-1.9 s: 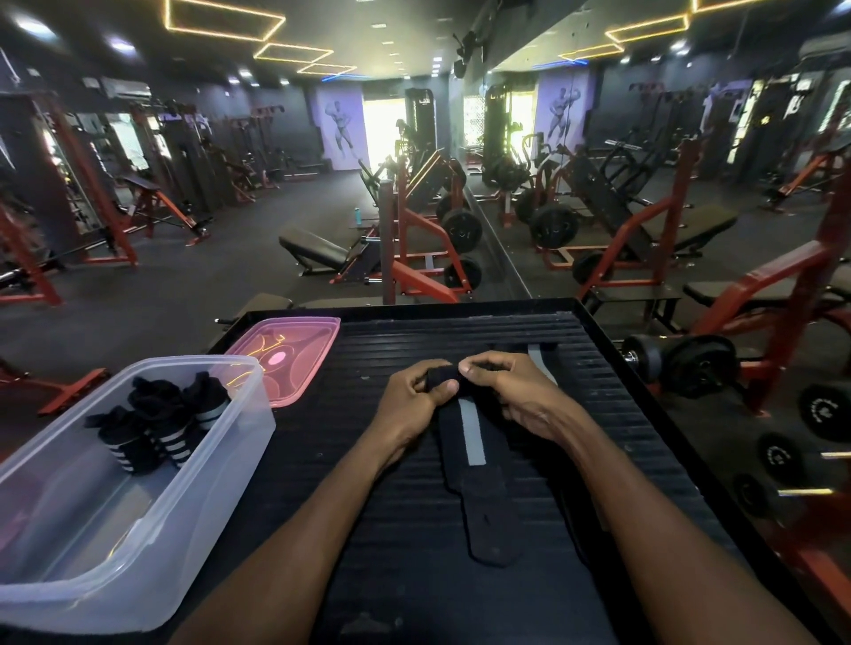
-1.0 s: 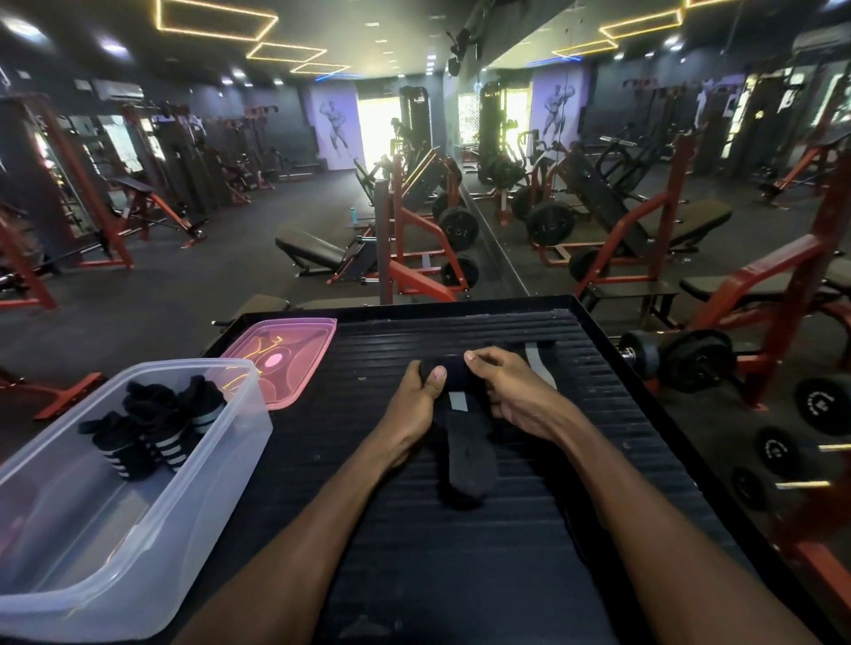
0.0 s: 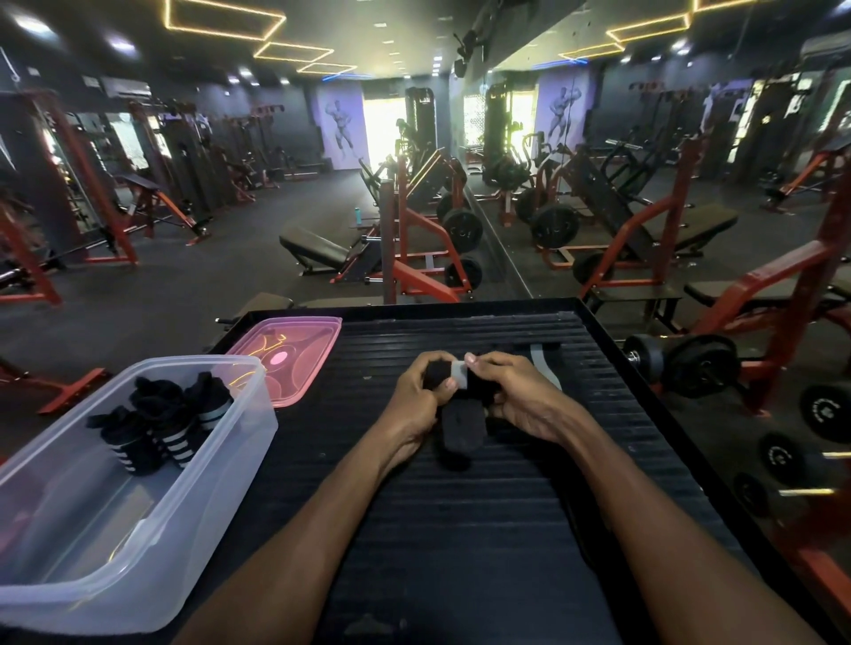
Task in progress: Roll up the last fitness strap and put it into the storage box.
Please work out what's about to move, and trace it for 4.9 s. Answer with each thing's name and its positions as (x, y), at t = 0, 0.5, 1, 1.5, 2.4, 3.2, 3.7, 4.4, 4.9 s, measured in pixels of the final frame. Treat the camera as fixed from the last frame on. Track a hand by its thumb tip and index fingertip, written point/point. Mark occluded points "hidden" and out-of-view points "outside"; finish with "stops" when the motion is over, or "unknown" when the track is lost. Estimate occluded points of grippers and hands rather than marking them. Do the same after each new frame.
black wrist strap with grey stripe: (459, 386) (458, 378) (462, 381) (464, 379) (444, 377) (441, 379) (423, 374) (417, 369) (415, 370)
black wrist strap with grey stripe: (543, 364) (543, 364) (543, 364) (543, 364) (543, 364) (543, 364) (543, 351) (516, 466) (483, 468)
left hand: (454, 387)/(460, 366) (452, 384)/(456, 373) (454, 387)/(457, 366) (459, 406)/(458, 373) (453, 405)/(444, 357) (442, 411)/(437, 352) (440, 388)/(406, 362) (425, 379)/(400, 371) (424, 360)/(427, 365)
right hand: (461, 370)/(460, 372) (459, 389)/(456, 363) (460, 392)/(460, 364) (459, 397)/(461, 369) (447, 388)/(451, 352) (441, 395)/(452, 347) (510, 377)/(520, 379) (513, 377)/(523, 364) (504, 368)/(508, 354)

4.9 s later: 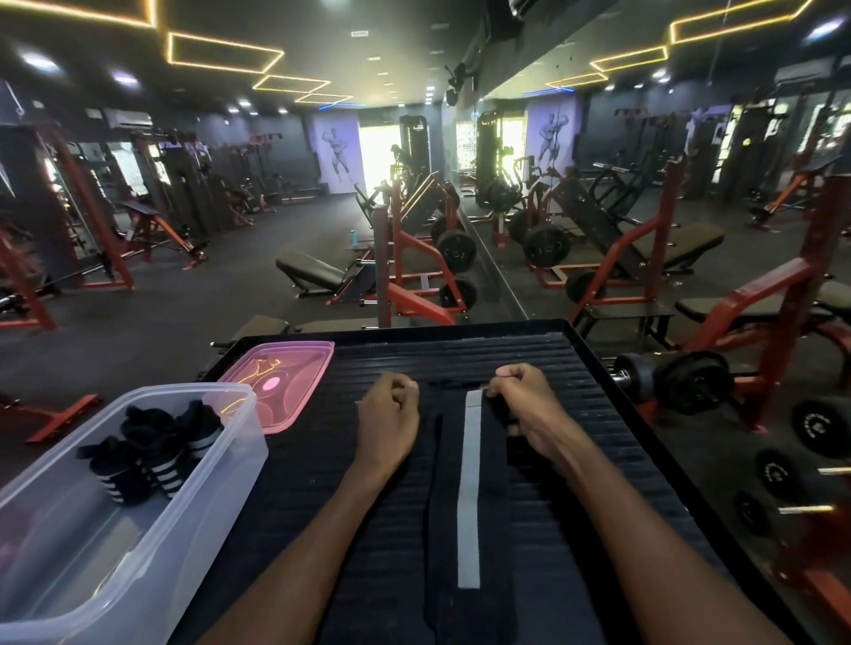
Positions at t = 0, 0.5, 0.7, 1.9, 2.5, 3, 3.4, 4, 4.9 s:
left hand: (412, 385)/(415, 389) (471, 414)/(461, 399) (466, 400)/(456, 406) (450, 398)/(448, 391) (447, 398)/(448, 391) (445, 394)/(446, 385) stops
right hand: (491, 391)/(495, 377) (488, 399)/(484, 399) (494, 406)/(486, 394) (461, 399)/(454, 388) (458, 401)/(452, 390) (459, 393)/(454, 389) (469, 397)/(459, 381) (460, 389)/(453, 380) (466, 391)/(453, 385)

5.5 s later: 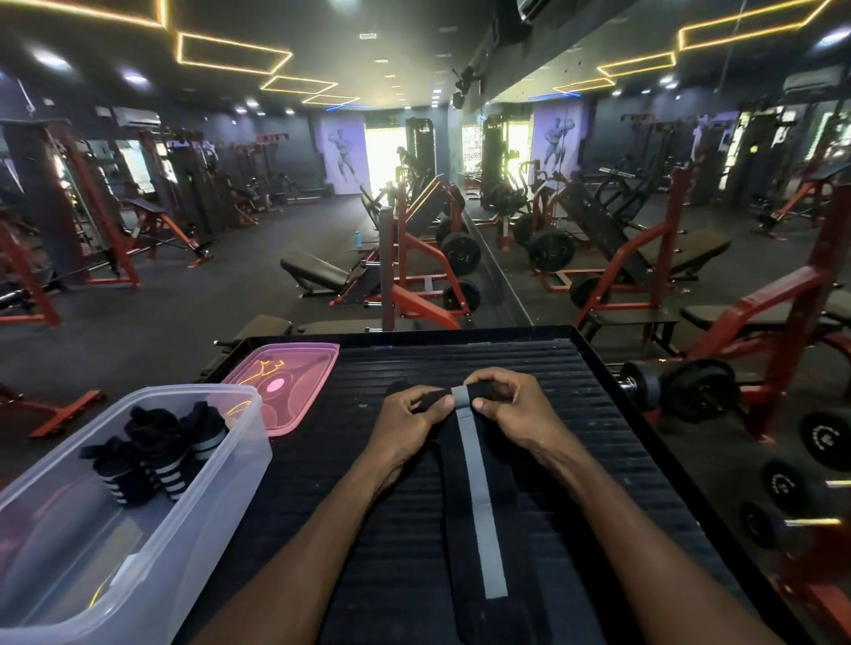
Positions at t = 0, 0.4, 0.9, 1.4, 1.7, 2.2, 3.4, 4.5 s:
black wrist strap with grey stripe: (477, 481) (477, 482) (475, 475) (465, 469) (469, 461) (470, 450) (460, 448) (459, 418)
right hand: (472, 405)/(464, 388) (467, 403)/(459, 396) (465, 397)/(461, 396) (462, 409)/(460, 393) (461, 410)/(458, 388) (466, 401)/(461, 382) (467, 384)/(464, 401) (460, 391)/(459, 388)

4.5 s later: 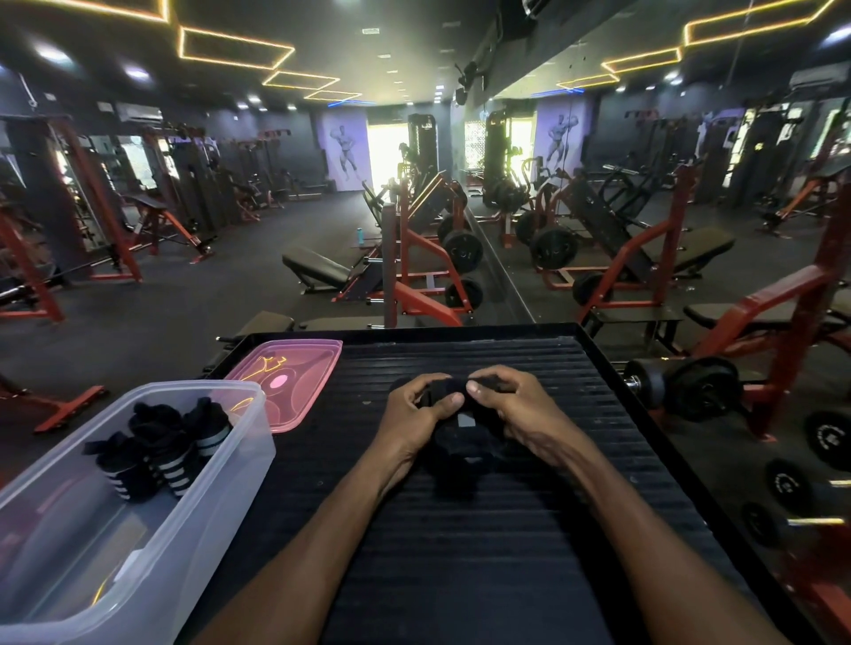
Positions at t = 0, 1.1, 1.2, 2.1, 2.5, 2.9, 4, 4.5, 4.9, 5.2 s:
black wrist strap with grey stripe: (398, 396) (398, 396) (398, 396) (398, 396) (398, 396) (398, 396) (398, 396) (399, 400) (426, 413) (425, 410)
black wrist strap with grey stripe: (464, 415) (463, 395) (463, 395) (462, 395) (462, 390) (476, 383) (478, 396) (463, 410) stops
left hand: (461, 400)/(458, 385) (463, 397)/(459, 384) (464, 403)/(458, 382) (464, 403)/(453, 377) (456, 407)/(447, 382) (463, 404)/(442, 378) (402, 369)/(405, 362) (419, 405)/(389, 394) (441, 435)/(417, 396) (445, 431)/(412, 394)
right hand: (465, 388)/(464, 385) (468, 384)/(466, 384) (468, 379)/(465, 391) (466, 392)/(467, 387) (459, 405)/(460, 383) (468, 398)/(470, 379) (457, 417)/(476, 385) (451, 434)/(462, 388) (455, 435)/(462, 389) (448, 434)/(459, 390)

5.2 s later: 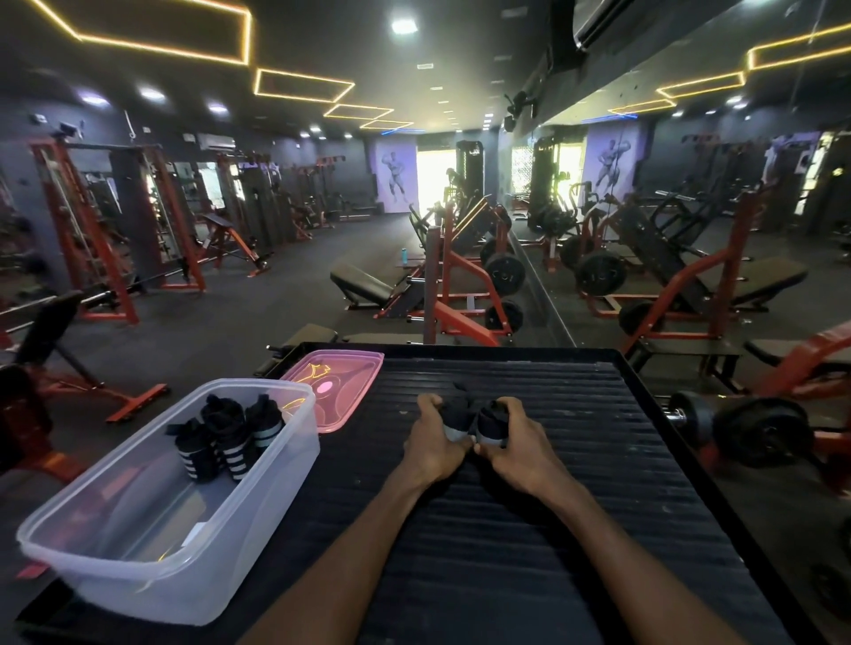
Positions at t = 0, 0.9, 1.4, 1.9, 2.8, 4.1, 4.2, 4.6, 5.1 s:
black wrist strap with grey stripe: (457, 416) (424, 438) (355, 404) (168, 411) (131, 475) (159, 487) stops
black wrist strap with grey stripe: (492, 423) (484, 426) (484, 426) (484, 426) (484, 426) hidden hidden (417, 396) (272, 388)
left hand: (475, 444)/(446, 407) (445, 462)/(425, 429) (372, 427)/(372, 398) (154, 386)/(171, 382) (108, 460)/(128, 461) (335, 406)/(341, 404) (340, 408)/(346, 404) (319, 394)/(328, 398) (196, 368)/(211, 371)
right hand: (478, 447)/(491, 406) (461, 413)/(456, 383) (364, 415)/(378, 369) (216, 433)/(203, 402) (163, 471)/(163, 466) (434, 427)/(450, 407) (458, 441)/(476, 420) (395, 410)/(414, 386) (260, 400)/(265, 352)

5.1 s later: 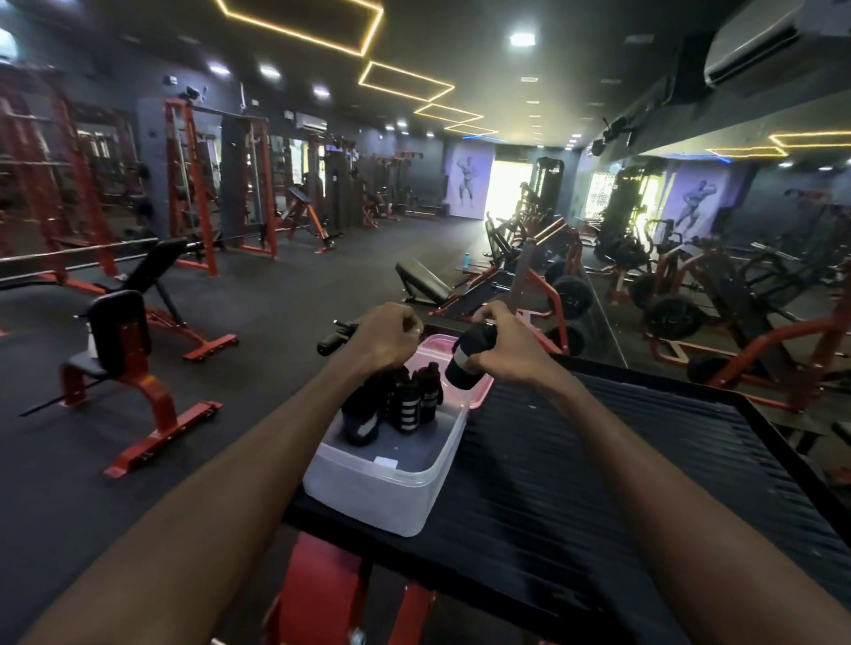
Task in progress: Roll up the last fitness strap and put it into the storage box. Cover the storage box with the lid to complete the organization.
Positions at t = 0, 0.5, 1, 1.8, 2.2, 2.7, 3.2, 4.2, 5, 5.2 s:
black wrist strap with grey stripe: (360, 419) (360, 419) (360, 419) hidden hidden (374, 429) (471, 435) (538, 435) stops
black wrist strap with grey stripe: (469, 358) (399, 413) (386, 421) (389, 428) (389, 428) (404, 432) (504, 438) (566, 452) stops
clear plastic storage box: (388, 448) (388, 448) (388, 448) (388, 448) (395, 444) (421, 443) (530, 447) (602, 448) stops
pink plastic lid: (449, 368) (449, 368) (449, 368) (449, 368) (449, 368) (449, 368) (449, 368) (458, 364) (488, 294) (492, 281)
left hand: (409, 328)/(415, 333) (376, 374)/(377, 379) (366, 379)/(369, 386) (448, 342)/(449, 341) (430, 359)/(409, 333) (403, 363)/(393, 356) (488, 367)/(478, 370) (496, 386)/(489, 392) (478, 279)/(465, 278) (454, 232)/(444, 238)
right hand: (465, 366)/(469, 327) (403, 424)/(401, 413) (380, 426)/(381, 406) (478, 344)/(473, 351) (455, 387)/(464, 397) (489, 394)/(485, 396) (577, 394)/(577, 395) (590, 366)/(595, 366) (500, 339)/(497, 353) (509, 316)/(505, 328)

